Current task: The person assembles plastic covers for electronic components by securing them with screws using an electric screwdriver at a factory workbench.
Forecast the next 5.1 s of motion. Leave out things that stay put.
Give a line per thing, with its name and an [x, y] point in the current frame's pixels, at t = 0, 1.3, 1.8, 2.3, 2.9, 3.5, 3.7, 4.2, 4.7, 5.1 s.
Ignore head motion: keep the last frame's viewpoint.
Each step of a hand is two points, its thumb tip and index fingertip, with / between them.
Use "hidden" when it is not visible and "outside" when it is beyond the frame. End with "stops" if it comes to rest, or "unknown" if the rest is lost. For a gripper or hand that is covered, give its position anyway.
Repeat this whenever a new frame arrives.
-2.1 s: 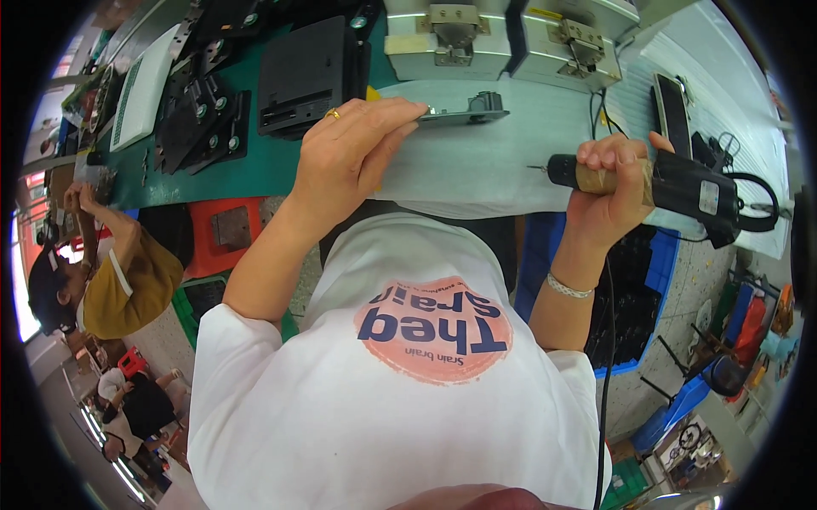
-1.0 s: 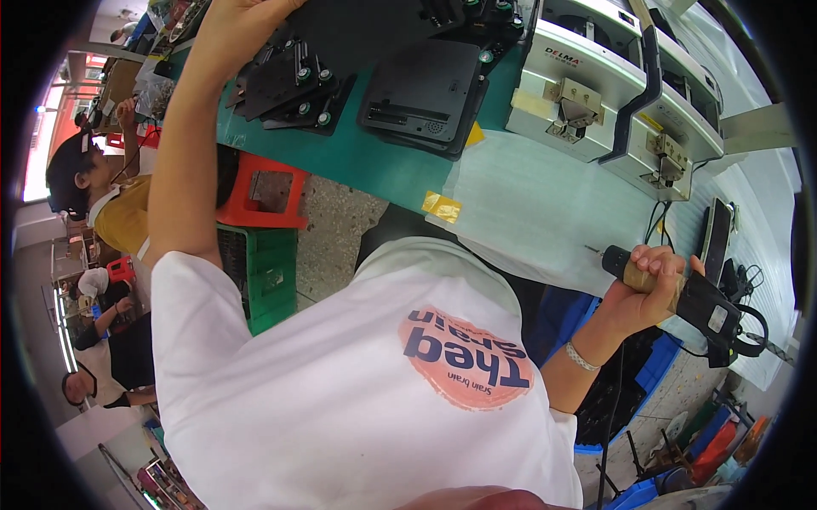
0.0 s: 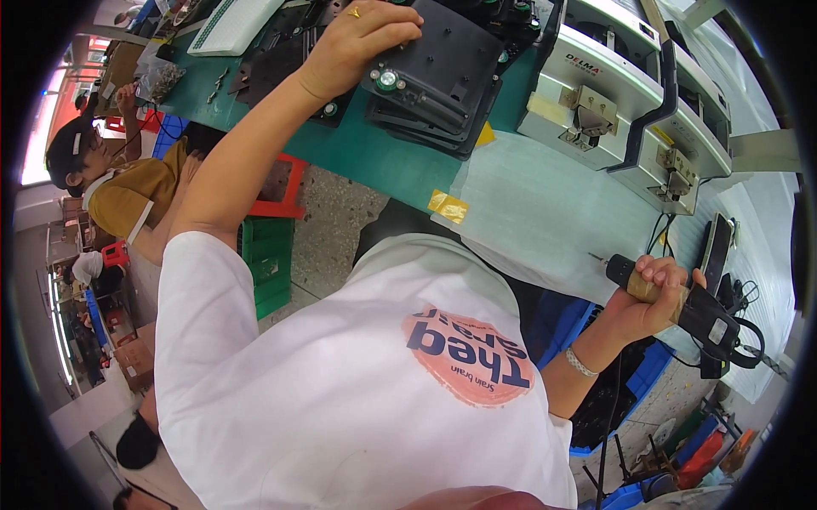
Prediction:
black electric screwdriver with taped grip: [680, 302] [693, 303] [688, 293] [707, 297] [697, 315] [702, 295] [700, 291] [698, 278] stops
black plastic cover plate: [437, 61] [439, 82] stops
black plastic cover plate: [274, 70] [303, 60] [280, 67] [483, 244] [539, 228] stops
left hand: [398, 42]/[418, 29] [293, 106]/[299, 29] [282, 113]/[272, 28] [461, 293]/[509, 202] [529, 290]/[570, 251] [228, 114]/[220, 106] [223, 107]/[216, 97] [218, 101]/[213, 91] [214, 106]/[208, 102] [234, 118]/[225, 103]
right hand: [673, 277]/[697, 268] [691, 288]/[713, 270] [688, 279]/[709, 255] [713, 279]/[727, 264] [709, 297]/[726, 285] [714, 274]/[722, 265] [712, 265]/[720, 258] [708, 254]/[712, 244] [701, 250]/[719, 244] [694, 254]/[716, 244]

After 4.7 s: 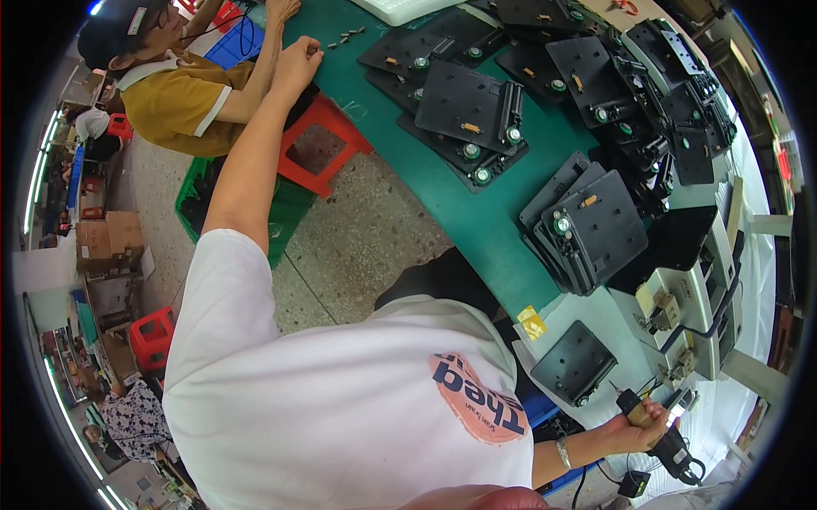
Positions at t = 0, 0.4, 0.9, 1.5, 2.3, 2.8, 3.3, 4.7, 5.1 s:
black electric screwdriver with taped grip: [659, 433] [655, 433] [648, 436] stops
small copper-colored metal piece: [317, 50] [369, 90] [559, 351] [569, 354] [582, 359] [564, 370] [569, 371] [562, 382] [565, 381]
left hand: [320, 53]/[315, 44] [372, 105]/[370, 79] [545, 357]/[571, 334] [561, 358]/[575, 351] [576, 370]/[591, 362] [554, 374]/[583, 364] [557, 369]/[594, 362] [548, 376]/[581, 371] [550, 376]/[581, 373]
right hand: [667, 415]/[680, 414] [662, 416]/[678, 414] [654, 412]/[672, 413] [650, 416]/[668, 418] stops

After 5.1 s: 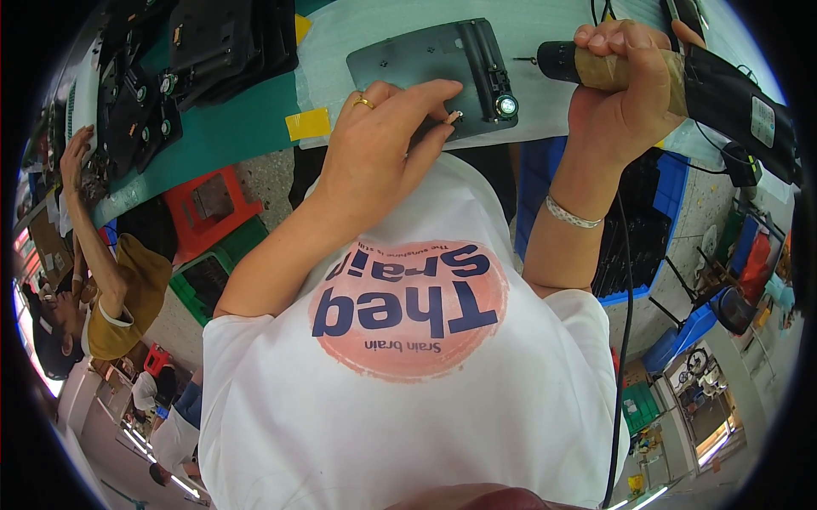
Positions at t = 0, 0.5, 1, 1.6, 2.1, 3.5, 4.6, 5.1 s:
black electric screwdriver with taped grip: [674, 80] [674, 84] [671, 81] [705, 103] hidden hidden [676, 46] [633, 52]
black plastic cover plate: [433, 80] [433, 80] [433, 80] [433, 80] [430, 72] [413, 69] stops
left hand: [435, 133]/[452, 88] [429, 135]/[445, 95] [436, 136]/[446, 119] [441, 145]/[441, 121] [443, 143]/[441, 92] [441, 146]/[445, 100] [467, 136]/[497, 112] [468, 133]/[499, 113]
right hand: [643, 44]/[678, 22] [645, 47]/[680, 28] [641, 47]/[678, 27] [683, 57]/[715, 33] unknown

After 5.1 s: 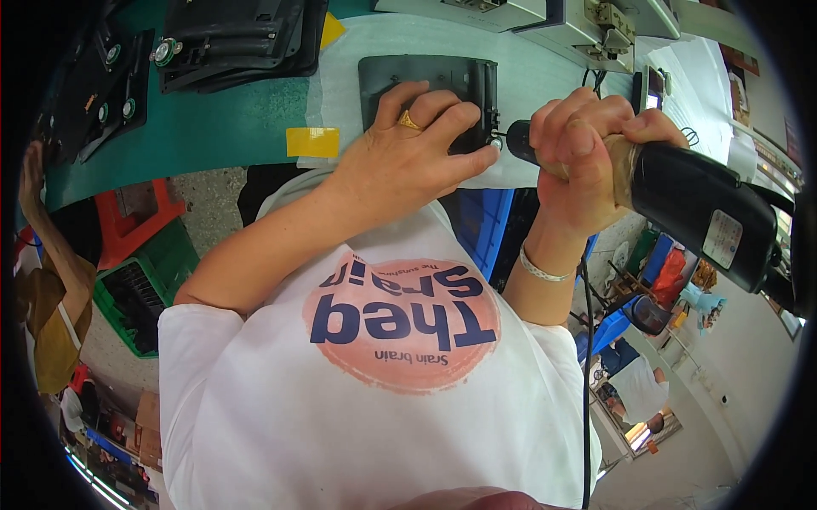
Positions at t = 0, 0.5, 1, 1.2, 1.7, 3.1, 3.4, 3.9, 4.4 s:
black electric screwdriver with taped grip: [645, 178] [633, 196] [734, 104] [711, 50] outside [642, 210] [632, 231] [663, 215] [657, 187]
right hand: [571, 125]/[640, 112] [562, 137]/[648, 126] [715, 46]/[708, 27] [678, 1]/outside unknown

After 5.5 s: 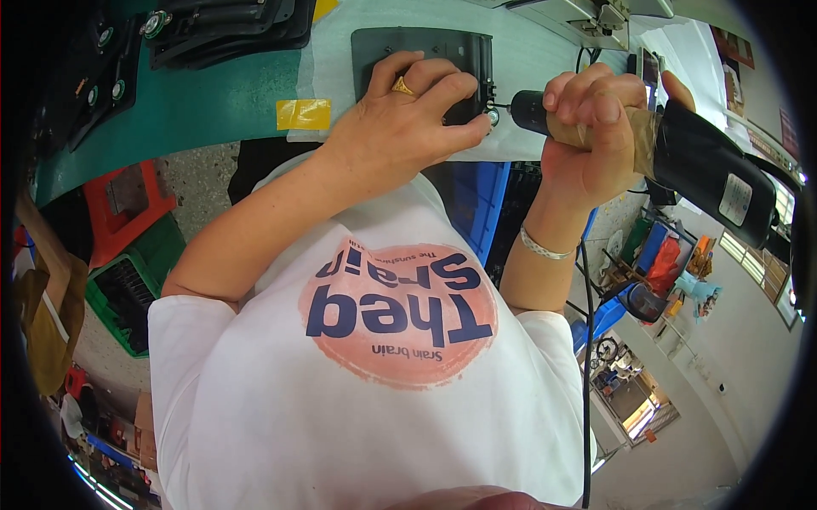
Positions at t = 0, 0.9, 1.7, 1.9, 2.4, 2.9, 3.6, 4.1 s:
black electric screwdriver with taped grip: [651, 143] [708, 188] [725, 118] [727, 114] [722, 81] [652, 165] [617, 148] [598, 134]
left hand: [443, 146]/[478, 128] [449, 148]/[487, 124] [400, 145]/[434, 83] [400, 144]/[433, 81] [401, 151]/[425, 85] [401, 146]/[433, 123] stops
right hand: [606, 98]/[664, 69] [715, 159]/[693, 155] [712, 71]/[703, 73] [711, 66]/[703, 69] [707, 43]/[707, 48] [621, 142]/[689, 93] [550, 106]/[624, 64] [496, 100]/[586, 58]

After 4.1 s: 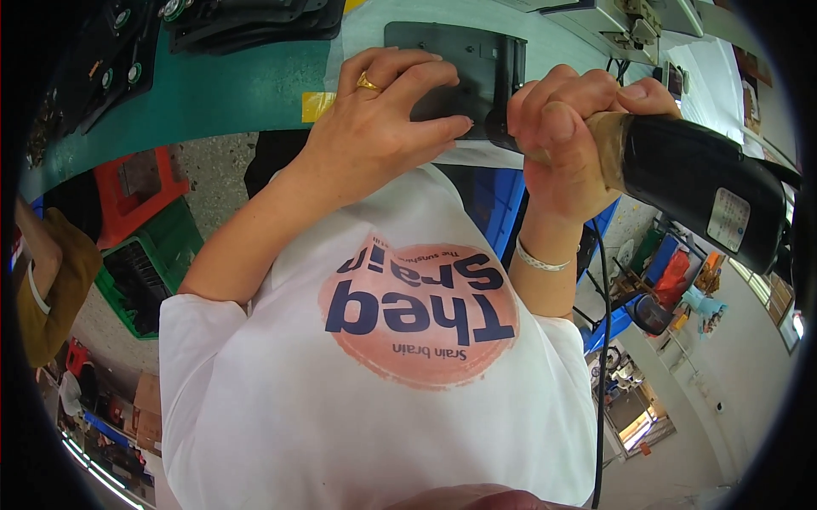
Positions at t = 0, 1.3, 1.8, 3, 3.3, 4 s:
black electric screwdriver with taped grip: [632, 153] [758, 168] [749, 135] [647, 167] [634, 161] [617, 173]
left hand: [433, 145]/[459, 127] [431, 148]/[444, 121] [430, 145]/[444, 121] [447, 144]/[474, 70] [448, 144]/[475, 73] [453, 145]/[483, 72]
right hand: [534, 110]/[625, 76] [757, 126]/[740, 121] [736, 90]/[726, 88] [572, 129]/[670, 76] [554, 121]/[649, 71] [539, 124]/[642, 102]

